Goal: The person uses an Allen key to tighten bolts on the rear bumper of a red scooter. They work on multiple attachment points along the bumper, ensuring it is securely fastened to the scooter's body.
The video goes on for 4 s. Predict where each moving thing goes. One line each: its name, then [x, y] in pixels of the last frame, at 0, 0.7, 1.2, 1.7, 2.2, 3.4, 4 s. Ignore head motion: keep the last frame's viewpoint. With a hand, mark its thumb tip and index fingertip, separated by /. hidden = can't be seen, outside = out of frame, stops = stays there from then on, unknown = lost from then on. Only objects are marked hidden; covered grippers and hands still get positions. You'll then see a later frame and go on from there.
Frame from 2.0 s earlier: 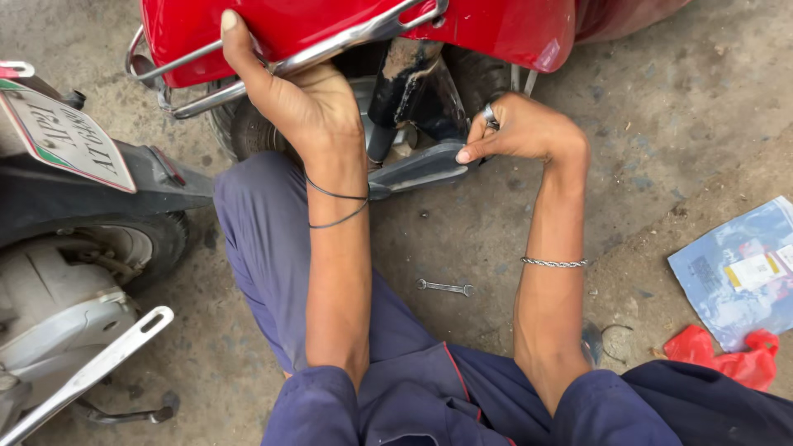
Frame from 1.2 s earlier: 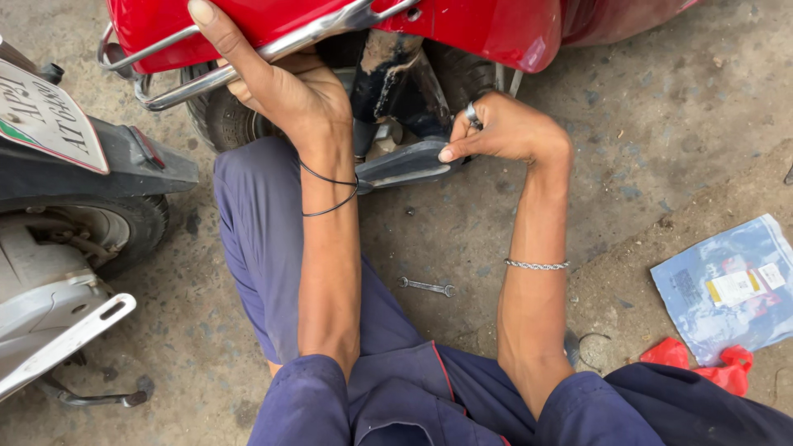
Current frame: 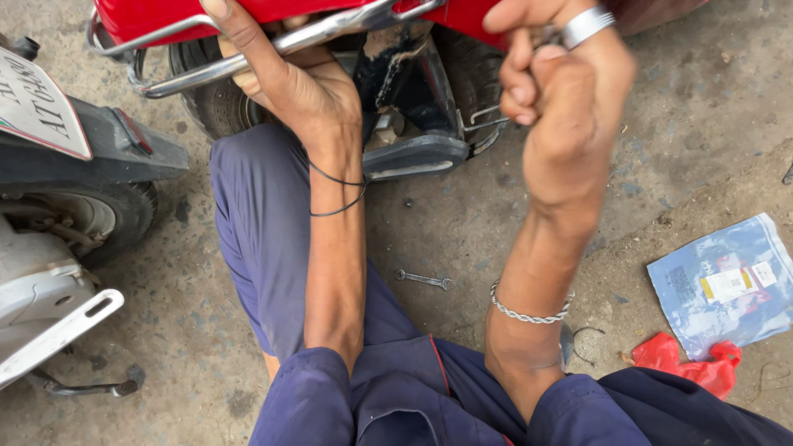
L-shaped Allen key: hidden hidden [454, 65] [455, 58] [455, 52] [450, 95] [455, 97]
small bolt with washer: hidden [516, 49] [466, 48] outside outside [443, 8] [446, 16]
left hand: [215, 22]/[248, 11] [228, 16]/[253, 2] [230, 12]/outside [229, 14]/outside [230, 10]/outside [237, 23]/outside [435, 29]/[430, 20]
right hand: [536, 43]/[498, 35] [536, 25]/[498, 67] [473, 50]/[480, 23] [449, 5]/outside [448, 0]/[461, 3] outside/[464, 50] [446, 10]/[468, 52]

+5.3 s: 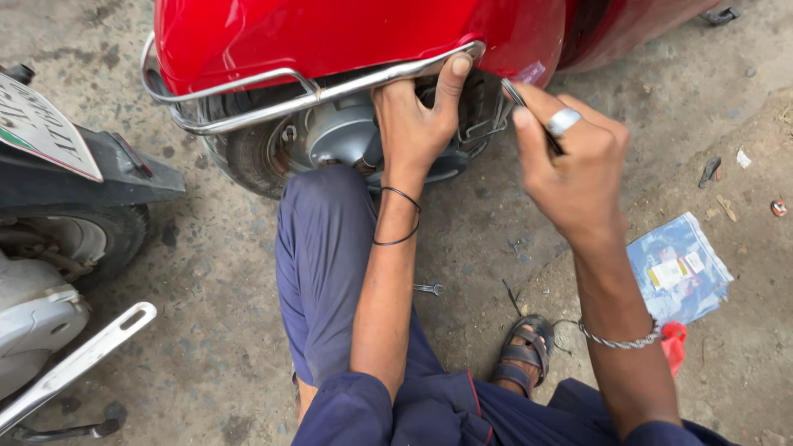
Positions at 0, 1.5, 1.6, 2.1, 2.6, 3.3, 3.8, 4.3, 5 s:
chrome tubular bumper guard: [316, 95] [326, 95] [327, 97] [331, 97] [328, 94] [329, 96] [334, 97] [336, 100] [346, 124]
L-shaped Allen key: [525, 109] [482, 64] [483, 62] [486, 64] [490, 61] [492, 64] [493, 64] [493, 65] hidden
small bolt with washer: [475, 51] [480, 53] [481, 52] [485, 53] [487, 48] [488, 49] [490, 52] [491, 56] [488, 92]
left hand: [468, 57]/[459, 49] [474, 63]/[461, 52] [475, 63]/[464, 54] [479, 63]/[466, 51] [478, 59]/[465, 48] [479, 62]/[467, 51] [479, 66]/[469, 54] [485, 71]/[469, 56] [474, 116]/[462, 99]
right hand: [525, 117]/[515, 97] [488, 103]/[502, 65] [488, 99]/[501, 67] [486, 94]/[502, 92] [505, 85]/[513, 65] [505, 78]/[515, 62] [502, 92]/[516, 65] [487, 80]/[501, 92] [490, 98]/[481, 118]

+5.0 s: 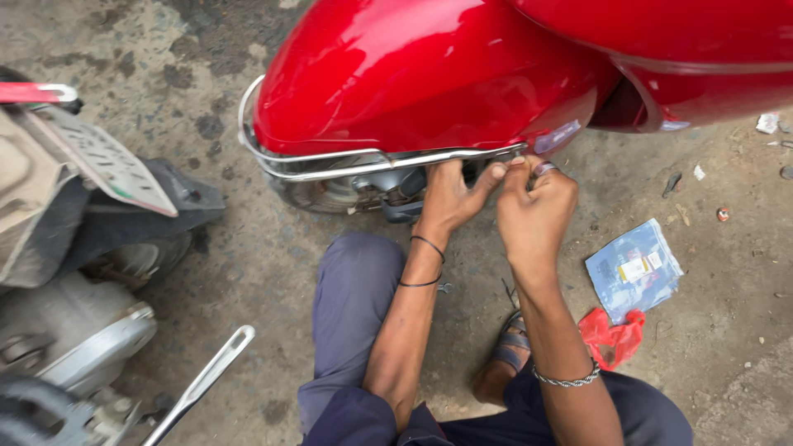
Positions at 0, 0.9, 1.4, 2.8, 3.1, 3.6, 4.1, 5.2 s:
chrome tubular bumper guard: [389, 162] [396, 174] [397, 169] [395, 177] [395, 176] [393, 175] [393, 174] [396, 160]
L-shaped Allen key: hidden [524, 187] [529, 187] [533, 205] [536, 214] [536, 207] [537, 200] [534, 195]
small bolt with washer: [518, 152] [518, 169] [527, 169] [526, 167] [526, 168] [526, 164] [527, 164] [526, 146]
left hand: [505, 168]/[489, 145] [496, 180]/[485, 160] [492, 194]/[498, 188] [522, 175]/[537, 180] [523, 173]/[534, 173] [525, 172]/[534, 168] [527, 175]/[535, 168] [527, 151]/[537, 153]
right hand: [520, 158]/[510, 171] [531, 173]/[521, 181] [557, 178]/[538, 186] [525, 238]/[541, 207] [570, 240]/[538, 216] [539, 232]/[570, 209] [545, 223]/[553, 204] [518, 234]/[550, 201]

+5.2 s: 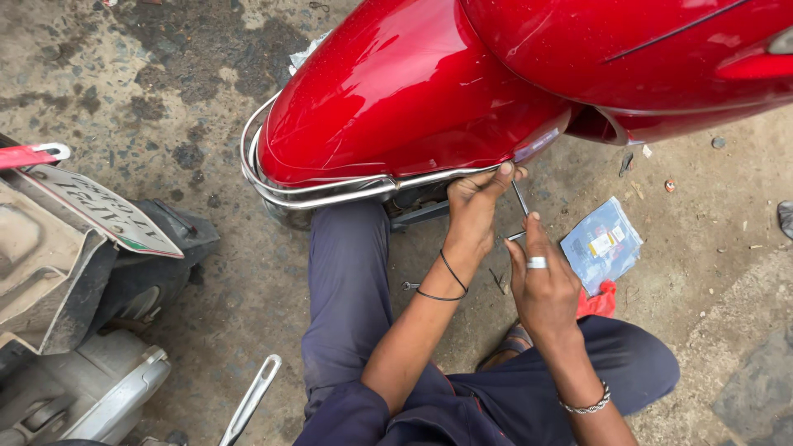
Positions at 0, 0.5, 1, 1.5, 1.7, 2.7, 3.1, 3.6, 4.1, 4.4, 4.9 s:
chrome tubular bumper guard: [394, 185] [391, 177] [391, 172] [391, 176] [389, 178] [392, 179] [390, 171] [388, 172] [386, 172] [380, 173] [371, 178]
L-shaped Allen key: [523, 208] [521, 202] [517, 189] [507, 165] [505, 168] [512, 180] [506, 171] [512, 193] [512, 230] [506, 221] [497, 207]
left hand: [510, 168]/[518, 167] [508, 159]/[515, 160] [456, 154]/[458, 147] [470, 161]/[485, 154] [471, 167]/[482, 161] [487, 174]/[491, 167] [486, 165]/[492, 155] [484, 164]/[490, 155] [458, 153]/[479, 145] [456, 154]/[474, 143] [445, 158]/[474, 152]
right hand: [512, 241]/[538, 213] [556, 211]/[522, 211] [513, 188]/[507, 170] [501, 175]/[508, 168] [502, 175]/[506, 168] [516, 170]/[507, 175] [508, 176]/[510, 166] [496, 172]/[501, 167] [506, 158]/[494, 173] [514, 183]/[503, 183] [505, 186]/[510, 180]

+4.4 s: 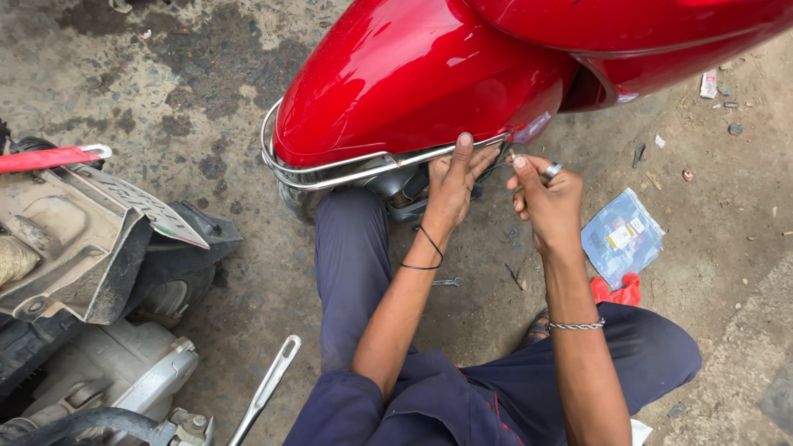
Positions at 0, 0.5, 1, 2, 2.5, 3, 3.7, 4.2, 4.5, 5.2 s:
chrome tubular bumper guard: [393, 164] [386, 168] [373, 168] [375, 171] [373, 172] [374, 172] [375, 171] [377, 174] [377, 174] [368, 170]
L-shaped Allen key: [516, 198] [506, 186] [497, 174] hidden hidden hidden hidden hidden hidden [462, 189]
small bolt with washer: [511, 156] [510, 156] [514, 151] [475, 146] [477, 148] [478, 148] [456, 159] [463, 152] [463, 153] hidden
left hand: [462, 137]/[479, 129] [452, 142]/[480, 137] [425, 149]/[439, 150] [427, 144]/[442, 140] [428, 145]/[443, 144] [428, 147]/[440, 144] [429, 151]/[445, 148] [436, 152]/[448, 150] [435, 154]/[442, 150] [324, 178]/[327, 166]
right hand: [519, 160]/[510, 162] [512, 164]/[517, 159] [519, 155]/[506, 156] [471, 153]/[488, 139] [474, 154]/[488, 145] [473, 156]/[488, 147] [460, 163]/[463, 156] [463, 153]/[473, 145] [464, 156]/[464, 141] [462, 151]/[458, 138]

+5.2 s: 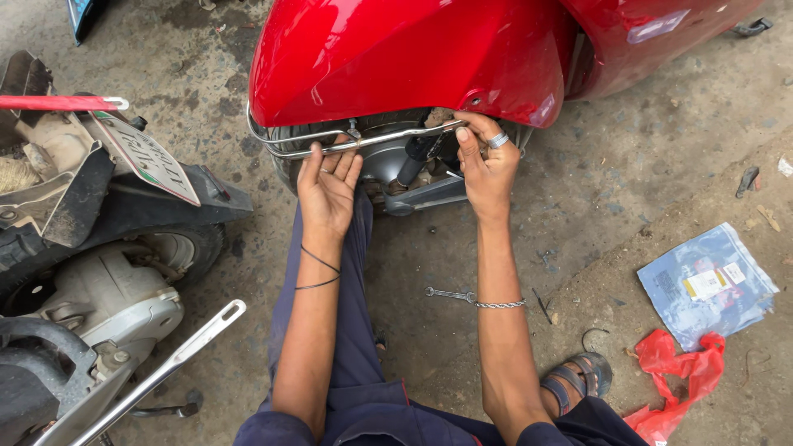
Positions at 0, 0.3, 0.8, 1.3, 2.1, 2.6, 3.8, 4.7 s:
chrome tubular bumper guard: [356, 144] [357, 144] [355, 144] [357, 144] [355, 145] [355, 142] hidden [365, 130]
L-shaped Allen key: [456, 175] [448, 177] [435, 181] [449, 196] [482, 207] [507, 207] [494, 225] [363, 182]
left hand: [313, 148]/[324, 139] [344, 154]/[360, 141] [341, 141]/[353, 140] [343, 141]/[353, 142] [309, 157]/[330, 144] [319, 141]/[360, 122] unknown
right hand: [457, 130]/[457, 115] [458, 130]/[467, 114] [439, 125]/[449, 125] [444, 133]/[449, 118] [510, 137]/[494, 135] [502, 151]/[493, 148] [486, 175]/[473, 180] [353, 125]/[356, 134]

